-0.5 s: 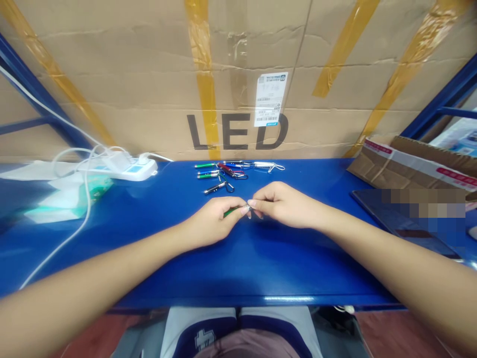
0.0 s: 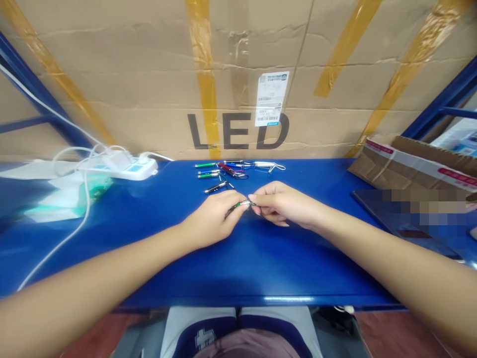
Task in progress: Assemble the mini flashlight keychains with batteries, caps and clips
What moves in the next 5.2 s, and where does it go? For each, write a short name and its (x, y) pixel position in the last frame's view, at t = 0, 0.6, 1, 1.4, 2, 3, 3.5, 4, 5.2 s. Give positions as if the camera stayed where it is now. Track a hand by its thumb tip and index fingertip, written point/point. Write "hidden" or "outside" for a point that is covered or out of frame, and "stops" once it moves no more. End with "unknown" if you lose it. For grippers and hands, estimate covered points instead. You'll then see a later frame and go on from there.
green mini flashlight keychain: (239, 206) (233, 204) (232, 201) (238, 197) (235, 198) (241, 206) (237, 211) (236, 203) (233, 198)
left hand: (247, 206)/(250, 210) (241, 206)/(243, 202) (242, 204)/(243, 196) (245, 201)/(242, 198) (249, 206)/(247, 197) (252, 209)/(249, 187) (253, 211)/(252, 194) (251, 201)/(248, 200) (245, 196)/(244, 198)
right hand: (244, 202)/(260, 213) (249, 200)/(247, 204) (248, 191)/(246, 194) (244, 195)/(242, 191) (246, 188)/(249, 184) (244, 198)/(247, 203) (245, 200)/(248, 202) (253, 185)/(256, 185) (248, 200)/(256, 211)

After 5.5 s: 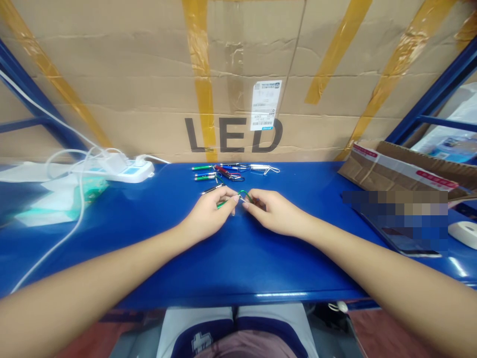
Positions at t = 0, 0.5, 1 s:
left hand: (241, 197)/(240, 202) (241, 197)/(236, 209) (241, 201)/(237, 214)
right hand: (243, 203)/(252, 210) (242, 210)/(252, 218) (242, 214)/(256, 221)

